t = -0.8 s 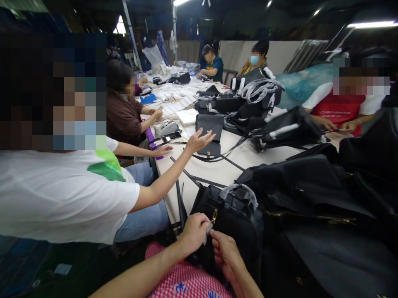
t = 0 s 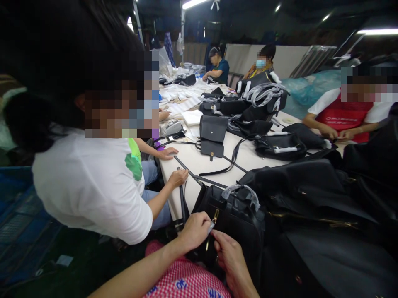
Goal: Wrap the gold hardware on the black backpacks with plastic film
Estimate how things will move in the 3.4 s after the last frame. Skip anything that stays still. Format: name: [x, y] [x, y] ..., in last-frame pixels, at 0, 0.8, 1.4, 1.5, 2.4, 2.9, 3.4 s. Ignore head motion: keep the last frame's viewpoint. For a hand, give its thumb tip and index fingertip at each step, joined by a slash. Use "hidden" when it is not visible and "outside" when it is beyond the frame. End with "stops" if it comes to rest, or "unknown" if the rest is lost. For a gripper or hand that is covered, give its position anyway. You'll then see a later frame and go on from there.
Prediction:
small piece of plastic film: [211, 227] [209, 225] [211, 236] [212, 236] [210, 231] stops
left hand: [208, 223]/[213, 228] [205, 232]/[205, 232] [206, 224]/[209, 226] [208, 227]/[213, 227] [205, 228]/[206, 231] [205, 228]/[206, 231] [205, 231]/[208, 237]
right hand: [212, 229]/[215, 243] [212, 224]/[213, 230] [216, 225]/[212, 226] [217, 226]/[214, 227] [213, 225]/[210, 228] [209, 227]/[207, 227] [208, 230]/[210, 233]

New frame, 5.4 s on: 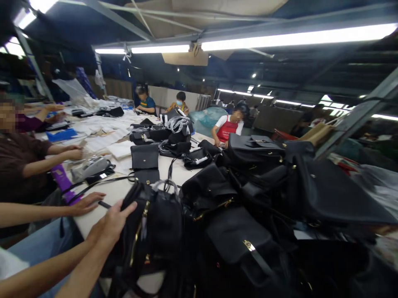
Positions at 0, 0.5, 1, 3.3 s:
small black backpack with gold zipper: [150, 232] [138, 174] [134, 190] [134, 190]
black flap backpack with gold buckle: [239, 247] [239, 247] [237, 267] [214, 224]
left hand: [142, 210]/[139, 208] [157, 205]/[155, 201] [208, 256]/[208, 251] [220, 269]/[228, 249]

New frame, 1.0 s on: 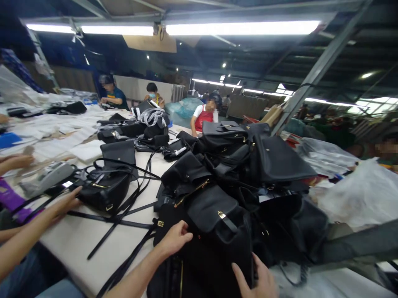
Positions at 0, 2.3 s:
black flap backpack with gold buckle: [215, 236] [186, 204]
left hand: [189, 234]/[189, 230] [189, 238]/[199, 221]

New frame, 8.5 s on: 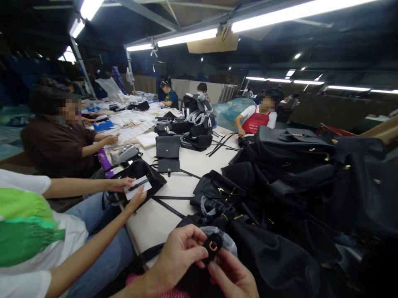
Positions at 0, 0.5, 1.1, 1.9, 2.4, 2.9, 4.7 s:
black flap backpack with gold buckle: [202, 257] [205, 264] [207, 264] [208, 259] [205, 262] [203, 261] [207, 262]
left hand: [209, 252]/[207, 246] [216, 262]/[210, 257] [219, 253]/[211, 243] [215, 263]/[211, 251] [211, 261]/[206, 251] [208, 255]/[202, 247] [212, 263]/[210, 266]
right hand: [211, 264]/[209, 246] [220, 250]/[219, 234] [216, 261]/[222, 234] [219, 253]/[220, 232] [214, 260]/[217, 246] [212, 257]/[214, 243] [229, 272]/[235, 284]

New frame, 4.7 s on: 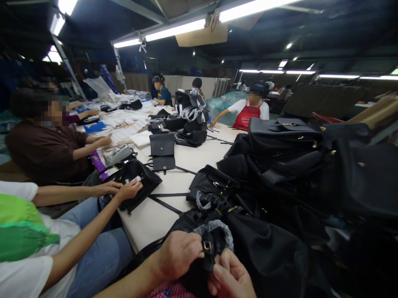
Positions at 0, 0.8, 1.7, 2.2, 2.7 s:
left hand: [203, 255]/[202, 258] [205, 255]/[202, 266] [197, 236]/[199, 242] [198, 270]/[200, 262] [230, 248]/[227, 251]
right hand: [219, 262]/[226, 273] [206, 270]/[216, 283] unknown

